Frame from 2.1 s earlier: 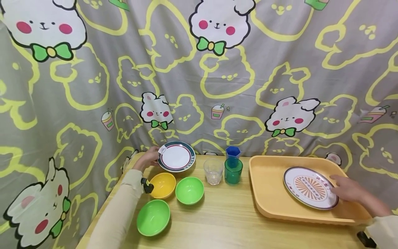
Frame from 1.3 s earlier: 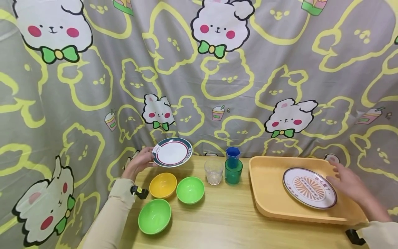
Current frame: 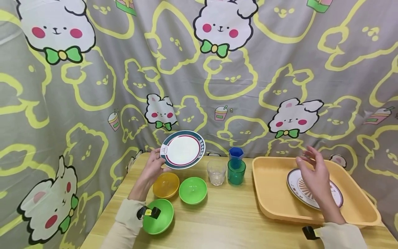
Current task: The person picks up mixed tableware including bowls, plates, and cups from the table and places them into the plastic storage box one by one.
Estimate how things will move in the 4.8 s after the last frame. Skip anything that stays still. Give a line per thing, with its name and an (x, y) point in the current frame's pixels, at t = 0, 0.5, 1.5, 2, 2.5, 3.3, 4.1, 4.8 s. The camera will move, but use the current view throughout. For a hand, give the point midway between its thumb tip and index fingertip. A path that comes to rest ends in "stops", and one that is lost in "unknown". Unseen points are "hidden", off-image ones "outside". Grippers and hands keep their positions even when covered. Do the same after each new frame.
white plate with dark teal rim: (183, 150) (190, 152) (213, 158) (220, 161) (228, 166) (230, 170) (236, 168) (252, 168)
left hand: (162, 155) (170, 158) (192, 159) (199, 161) (207, 166) (209, 169) (203, 165) (187, 165)
right hand: (305, 153) (290, 154) (265, 157) (254, 159) (249, 163) (250, 167) (258, 163) (274, 161)

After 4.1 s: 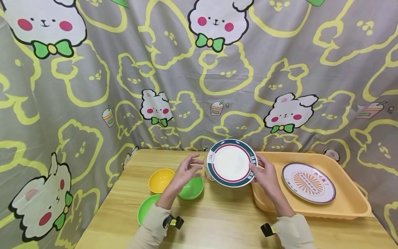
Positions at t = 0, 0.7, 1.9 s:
white plate with dark teal rim: (232, 163) (248, 163) (277, 162)
left hand: (199, 161) (183, 162) (157, 166)
right hand: (254, 159) (269, 157) (298, 150)

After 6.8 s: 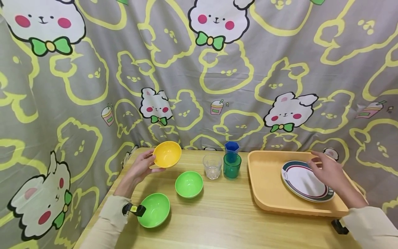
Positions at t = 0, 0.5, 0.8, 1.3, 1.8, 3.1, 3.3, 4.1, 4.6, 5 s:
yellow bowl: (167, 154) (173, 153) (179, 152) (187, 153) (197, 154) (221, 165) (224, 167) (228, 169) (231, 168) (243, 165)
left hand: (158, 154) (164, 152) (169, 151) (178, 151) (187, 152) (211, 160) (214, 161) (218, 164) (218, 165) (213, 167)
right hand: (312, 158) (300, 153) (290, 153) (276, 155) (265, 155) (239, 161) (237, 162) (240, 164) (244, 162) (255, 158)

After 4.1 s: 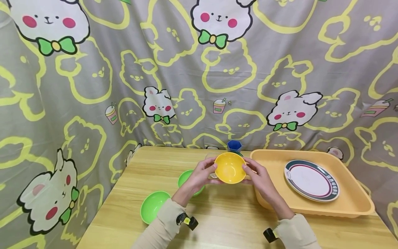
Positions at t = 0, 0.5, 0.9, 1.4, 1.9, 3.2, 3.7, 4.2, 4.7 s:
yellow bowl: (230, 168) (233, 167) (245, 164) (263, 161) (269, 164) stops
left hand: (221, 163) (221, 163) (215, 166) (206, 168) (196, 170) (166, 185) (161, 191) (158, 195) (159, 195)
right hand: (242, 162) (246, 160) (258, 157) (276, 155) (281, 158) (282, 164) stops

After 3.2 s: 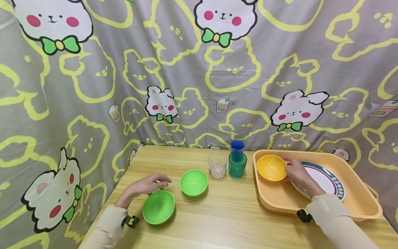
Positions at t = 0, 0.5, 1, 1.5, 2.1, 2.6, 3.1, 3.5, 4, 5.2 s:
green bowl: (159, 207) (159, 207) (159, 207) (158, 206) (160, 202) (159, 192) (161, 180) (165, 172) (170, 163) (194, 152)
left hand: (168, 185) (163, 191) (160, 194) (161, 195) (160, 191) (156, 181) (154, 172) (155, 165) (160, 158) (183, 149)
right hand: (286, 165) (286, 164) (284, 165) (283, 165) (286, 163) (288, 161) (289, 157) (289, 153) (286, 149) (273, 148)

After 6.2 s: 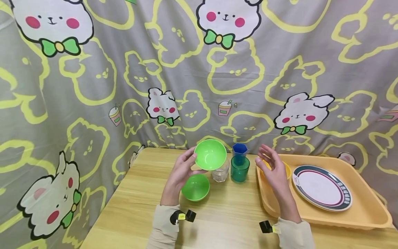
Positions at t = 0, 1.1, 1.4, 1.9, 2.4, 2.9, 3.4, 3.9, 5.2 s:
green bowl: (210, 154) (222, 163) (225, 164) (225, 164) (228, 166) (246, 163) (258, 158) (273, 158) (277, 166)
left hand: (199, 151) (210, 156) (213, 157) (214, 157) (217, 158) (211, 161) (201, 164) (196, 172) (190, 179)
right hand: (261, 153) (238, 158) (236, 159) (238, 159) (242, 159) (259, 154) (273, 149) (287, 148) (288, 159)

